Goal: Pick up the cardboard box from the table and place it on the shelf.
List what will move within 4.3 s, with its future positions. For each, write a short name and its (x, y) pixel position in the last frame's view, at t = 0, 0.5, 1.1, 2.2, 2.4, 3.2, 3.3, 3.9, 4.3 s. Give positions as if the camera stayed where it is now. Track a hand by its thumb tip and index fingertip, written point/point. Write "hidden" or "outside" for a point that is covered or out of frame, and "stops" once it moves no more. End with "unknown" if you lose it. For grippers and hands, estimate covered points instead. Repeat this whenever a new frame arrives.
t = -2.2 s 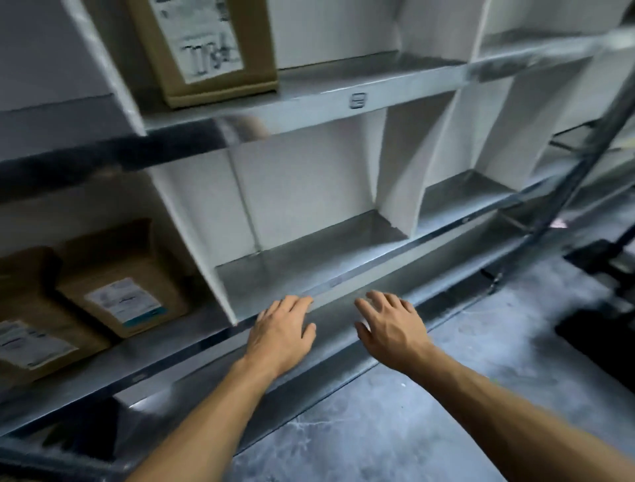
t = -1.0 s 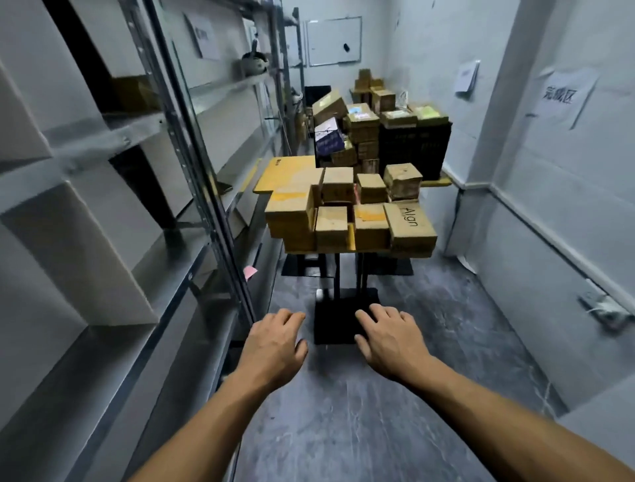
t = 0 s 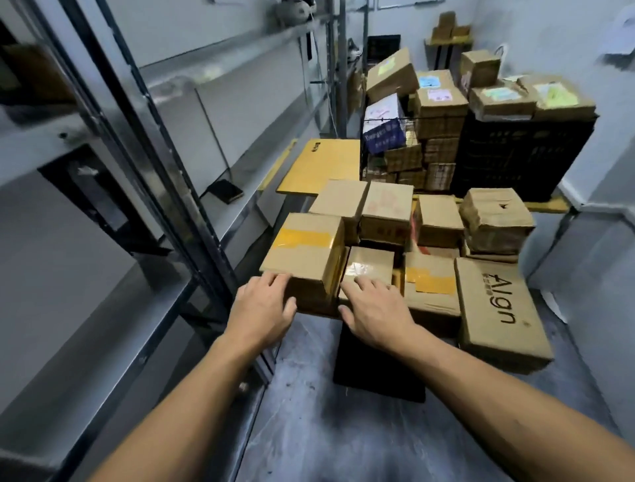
cardboard box with yellow tape and scribbled label: (304, 254) (304, 254) (317, 249) (369, 225) (361, 231) (331, 231) (324, 237) (293, 263) (261, 316)
left hand: (293, 295)/(289, 272) (278, 257)/(276, 248) (295, 257)/(290, 241) (346, 265)/(335, 233) (329, 252)/(326, 233) (321, 277)/(298, 243) (313, 284)/(290, 250) (273, 333)/(249, 291) (212, 449)/(184, 387)
right hand: (337, 306)/(342, 286) (314, 265)/(321, 257) (328, 257)/(336, 251) (372, 253)/(393, 228) (393, 251)/(402, 234) (388, 248)/(386, 230) (374, 255)/(378, 231) (306, 314)/(335, 262) (274, 389)/(305, 324)

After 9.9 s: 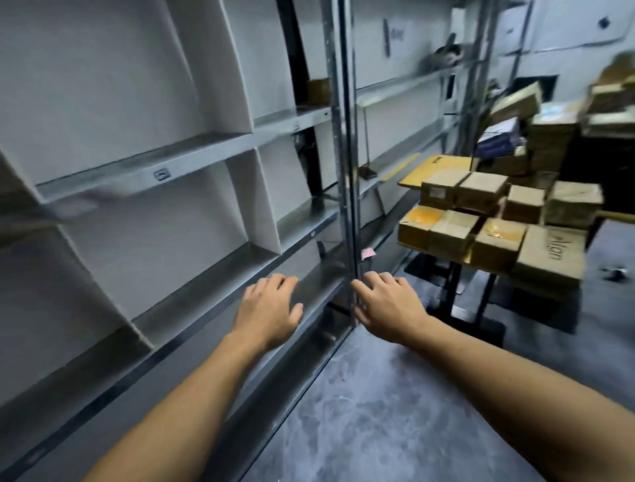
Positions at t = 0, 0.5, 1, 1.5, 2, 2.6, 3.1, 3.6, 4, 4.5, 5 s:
cardboard box printed Algn: (551, 258) (551, 258) (551, 258) (551, 258) (551, 258) (560, 258) (574, 244) (562, 232) (569, 229) (554, 226) (536, 227)
left hand: (301, 301)/(297, 278) (435, 254)/(428, 235) (479, 242)/(478, 228) (522, 249)/(525, 240) (532, 261)/(528, 254) (549, 254)/(544, 246) (554, 239)/(538, 232) (555, 241)/(545, 223) (543, 230)/(532, 224) (541, 231)/(529, 217) (528, 239)/(514, 219)
right hand: (353, 306)/(360, 291) (478, 269)/(481, 255) (503, 262)/(512, 256) (543, 263)/(554, 261) (555, 267)/(565, 263) (571, 260)/(583, 261) (594, 251)/(609, 246) (578, 229)/(589, 230) (590, 228)/(604, 227) (598, 237)/(597, 223) (562, 235)/(576, 221)

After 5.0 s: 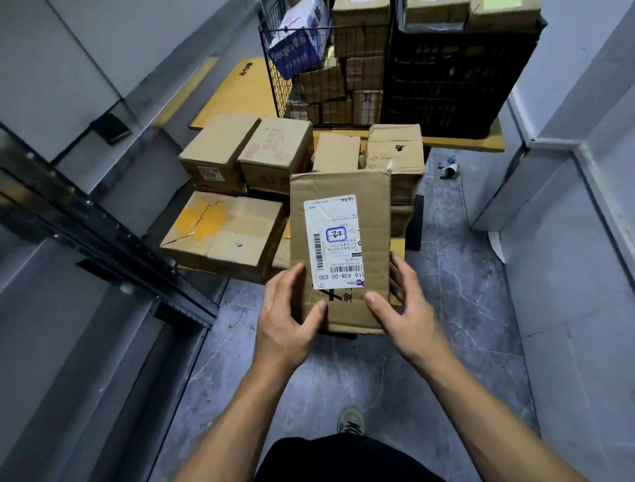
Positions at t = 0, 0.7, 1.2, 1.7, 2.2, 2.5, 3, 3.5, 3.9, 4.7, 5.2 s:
cardboard box printed Algn: (340, 250) (207, 347) (97, 417) outside hidden hidden hidden hidden hidden hidden hidden
left hand: (322, 301)/(300, 261) (189, 425)/(160, 378) outside outside unknown
right hand: (366, 295)/(388, 251) (246, 382)/(273, 322) (169, 431)/(187, 355) outside/(14, 462) unknown

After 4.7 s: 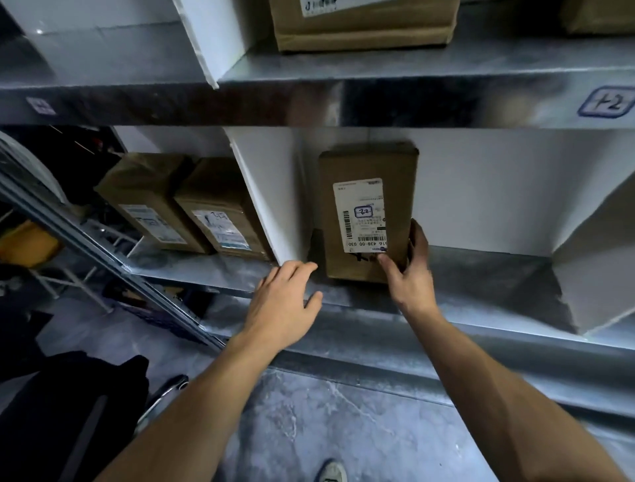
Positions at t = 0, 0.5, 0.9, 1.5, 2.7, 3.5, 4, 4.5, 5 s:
cardboard box printed Algn: (367, 214) (361, 209) (361, 213) (347, 215) stops
left hand: (318, 288)/(314, 260) (314, 294)/(311, 266) (321, 293)/(320, 263) (435, 320)/(445, 289) unknown
right hand: (380, 254)/(410, 222) (368, 256)/(398, 221) (373, 260)/(402, 226) (502, 340)/(524, 327) unknown

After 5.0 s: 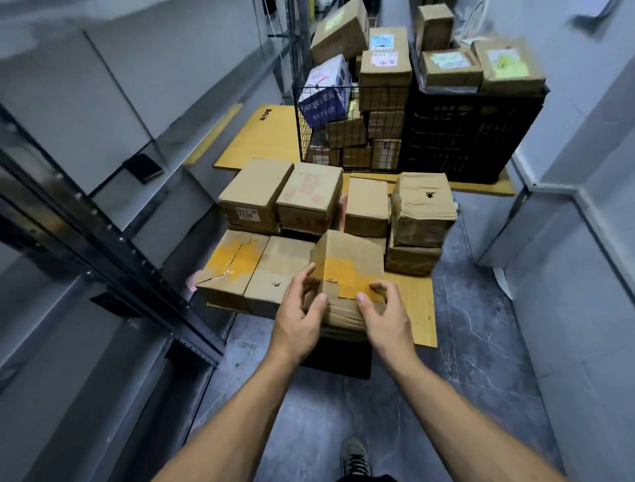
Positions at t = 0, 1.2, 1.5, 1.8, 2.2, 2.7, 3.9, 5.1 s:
small cardboard box with yellow tape: (347, 281) (240, 293) (234, 301) (220, 328) (161, 392) outside hidden hidden
left hand: (325, 297)/(318, 265) (200, 362)/(189, 333) (213, 367)/(172, 340) (215, 391)/(154, 362) (162, 469)/(74, 465) outside unknown
right hand: (359, 294)/(368, 286) (265, 321)/(270, 275) (284, 313)/(275, 283) (280, 323)/(263, 297) (200, 423)/(191, 347) outside unknown

